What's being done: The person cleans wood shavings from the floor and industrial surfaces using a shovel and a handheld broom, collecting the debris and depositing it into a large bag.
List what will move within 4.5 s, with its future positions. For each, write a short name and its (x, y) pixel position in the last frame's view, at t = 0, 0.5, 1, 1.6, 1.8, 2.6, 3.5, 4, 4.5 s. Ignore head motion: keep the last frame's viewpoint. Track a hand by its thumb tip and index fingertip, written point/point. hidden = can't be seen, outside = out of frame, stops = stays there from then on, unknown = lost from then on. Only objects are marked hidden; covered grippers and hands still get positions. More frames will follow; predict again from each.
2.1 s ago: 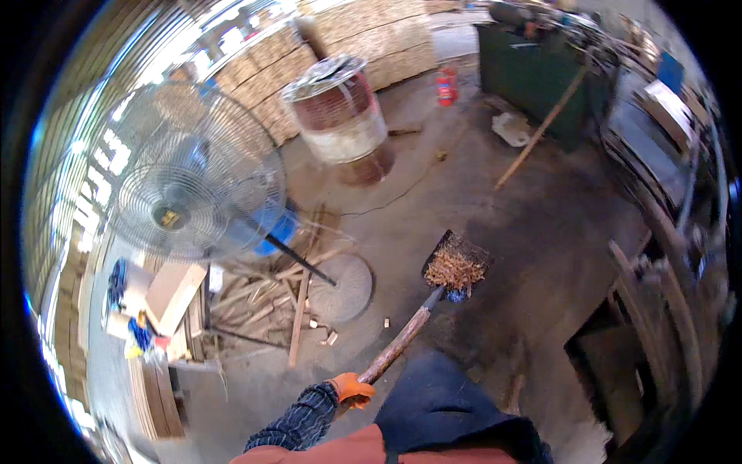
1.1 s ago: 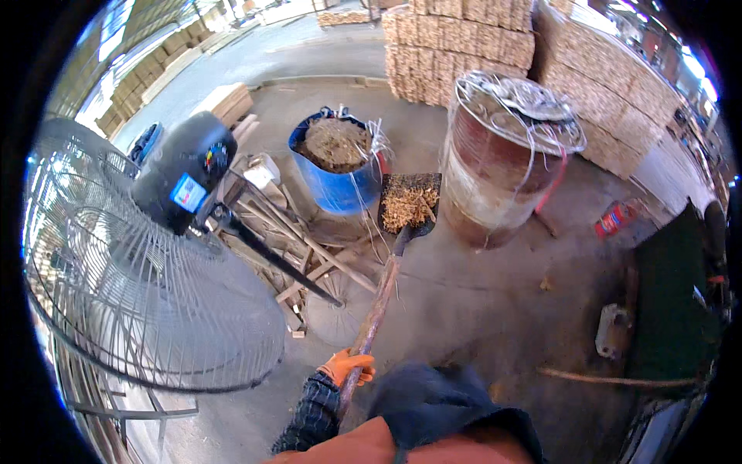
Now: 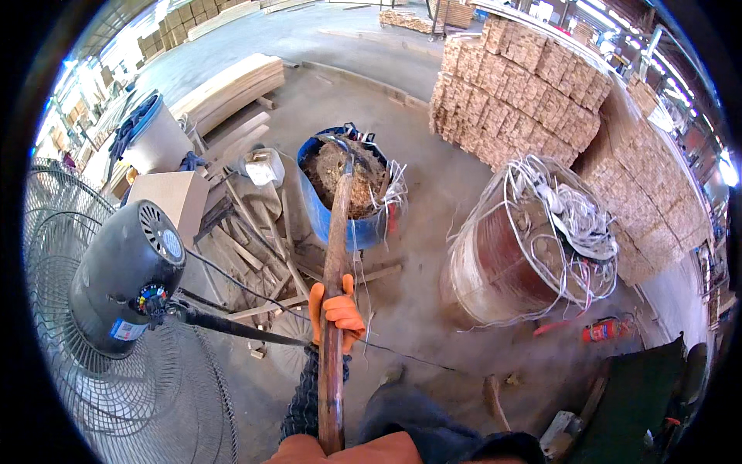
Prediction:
wooden-handled metal shovel: (335, 258) (386, 332) (411, 417) outside outside hidden hidden hidden hidden
handheld straw broom: (495, 404) (495, 434) outside outside outside hidden hidden hidden hidden
left hand: (318, 288)/(351, 279) (370, 394)/(371, 385) (338, 454)/(341, 456) outside/(404, 462) outside outside unknown
right hand: (511, 453)/(510, 453) outside outside outside outside outside unknown

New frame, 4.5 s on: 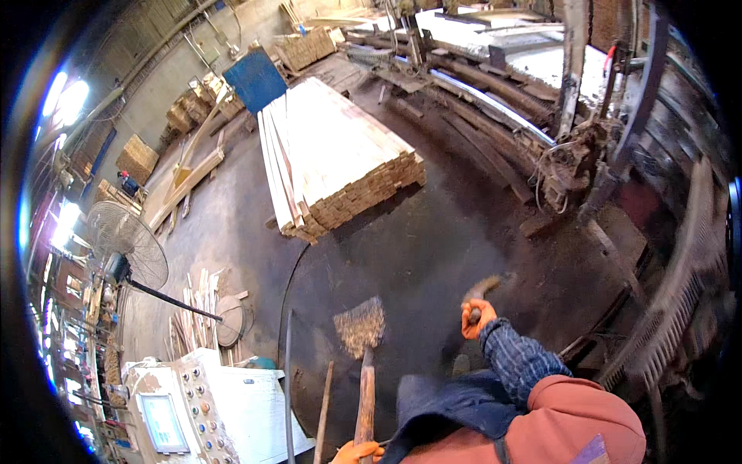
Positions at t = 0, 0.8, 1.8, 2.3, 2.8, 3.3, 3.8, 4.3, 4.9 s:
wooden-handled metal shovel: (368, 369) (370, 216) (412, 179) (404, 201) (424, 199) (441, 244) (429, 260) (423, 270) (439, 248)
handheld straw broom: (479, 293) (441, 181) (469, 164) (481, 218) (532, 248) (582, 261) (566, 253) (581, 225) (554, 243)
left hand: (373, 449)/(381, 446) (330, 252)/(327, 260) (351, 174)/(357, 178) (341, 189)/(341, 191) (367, 188)/(363, 192) (391, 250)/(384, 248) (379, 270)/(368, 269) (373, 273)/(366, 272) (387, 260)/(378, 258)
right hand: (473, 300)/(469, 304) (439, 196)/(440, 205) (462, 177)/(462, 182) (468, 234)/(461, 241) (510, 266)/(510, 273) (562, 275)/(563, 282) (554, 283)/(566, 282) (580, 237)/(576, 247) (543, 280)/(557, 273)

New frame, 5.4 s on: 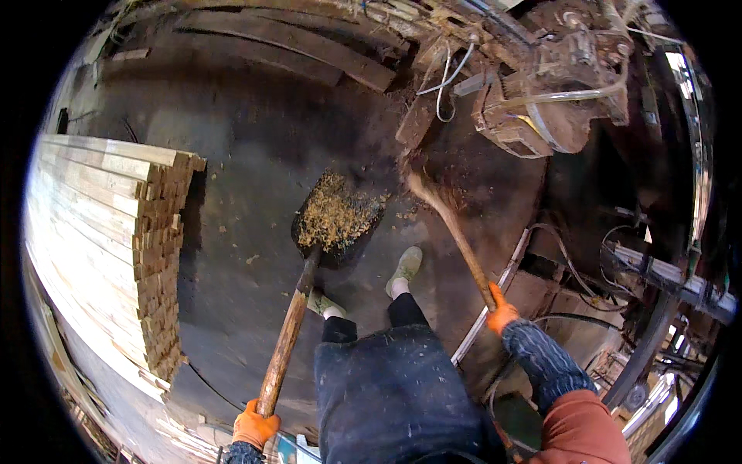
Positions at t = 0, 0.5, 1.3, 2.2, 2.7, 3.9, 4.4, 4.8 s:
wooden-handled metal shovel: (300, 298) (293, 283) (297, 288) (221, 305) (123, 246) (163, 154) (167, 145) (129, 113)
handheld straw broom: (454, 230) (503, 238) (433, 226) (377, 243) hidden hidden hidden hidden
left hand: (276, 417)/(259, 404) (245, 406)/(231, 392) (256, 413)/(241, 400) (195, 419)/(195, 406) (156, 412)/(158, 402) (146, 307)/(156, 301) (138, 309)/(143, 300) (112, 211)/(124, 208)
right hand: (492, 313)/(495, 280) (456, 281)/(459, 282) (428, 305)/(439, 277) (431, 364)/(444, 309) unknown

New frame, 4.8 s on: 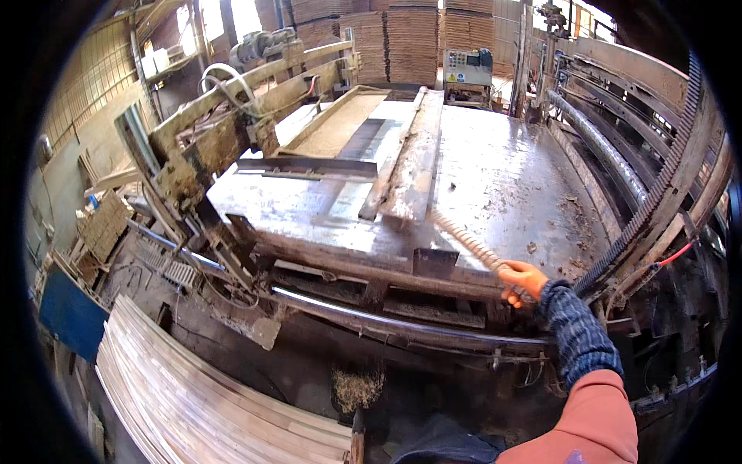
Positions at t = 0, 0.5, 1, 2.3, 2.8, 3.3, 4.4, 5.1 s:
wooden-handled metal shovel: (358, 425) (363, 414) (363, 394) (312, 433) (319, 414) hidden hidden hidden
handheld straw broom: (458, 234) (532, 200) (435, 189) (541, 230) (520, 212) (433, 184) (479, 132) (513, 128)
left hand: outside (397, 437)/(398, 435) (393, 425)/(389, 427) outside (302, 460)/(288, 452) (454, 245)/(449, 239) (441, 260)/(440, 261) (432, 278)/(426, 287)
right hand: (503, 272)/(499, 265) (530, 233)/(532, 234) (454, 198)/(454, 198) (562, 277)/(562, 283) (537, 271)/(548, 254) (450, 200)/(449, 187) (481, 155)/(488, 147) (512, 146)/(515, 140)

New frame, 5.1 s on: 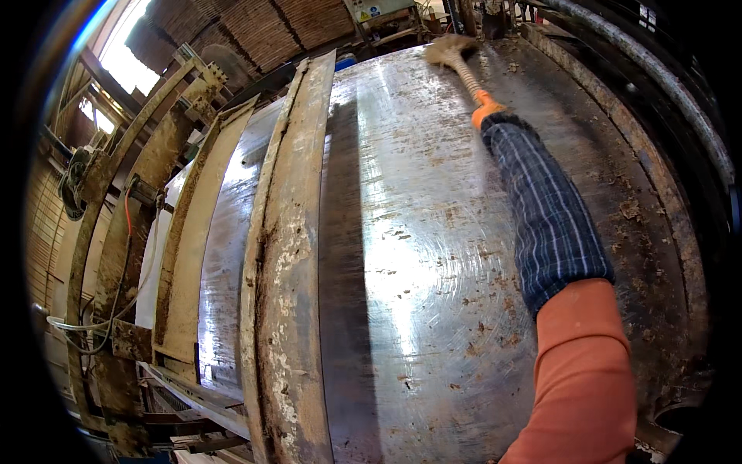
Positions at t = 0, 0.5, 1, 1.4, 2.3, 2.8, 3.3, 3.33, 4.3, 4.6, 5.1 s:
handheld straw broom: (466, 74) (482, 80) (505, 155) (504, 77) (554, 397) (475, 175) (563, 432) (565, 450) (646, 332) outside outside
left hand: outside outside outside outside outside outside outside outside outside/(404, 457) outside/(401, 452) outside/(393, 452)
right hand: (478, 111)/(478, 93) (475, 123)/(492, 102) (462, 229)/(463, 223) (510, 108)/(509, 113) outside/(479, 438) (474, 244)/(468, 247) outside outside (606, 404)/(642, 365) outside outside

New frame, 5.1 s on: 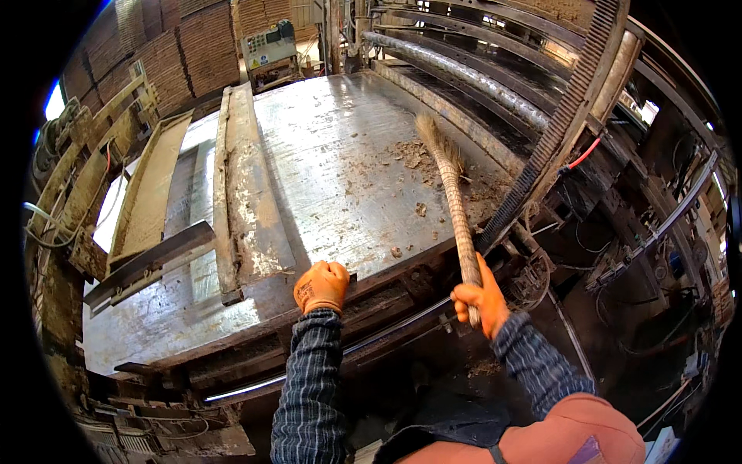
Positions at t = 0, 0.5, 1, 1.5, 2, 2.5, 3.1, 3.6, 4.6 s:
handheld straw broom: (457, 211) (466, 222) (464, 201) (467, 203) (450, 228) (427, 253) (441, 238) (436, 195) (444, 162)
left hand: (333, 263)/(331, 273) (335, 264)/(330, 275) (327, 263)/(320, 274) (326, 265)/(319, 276) (322, 266)/(316, 276) (330, 263)/(324, 272) (331, 265)/(327, 277) (335, 266)/(332, 279) (333, 268)/(331, 282)
right hand: (460, 293)/(479, 256) (451, 278)/(464, 262) (445, 232)/(440, 237) (436, 222)/(431, 226) (413, 266)/(409, 273) (396, 316)/(394, 300) (432, 311)/(428, 296) (437, 229)/(435, 226) (449, 183)/(445, 187)

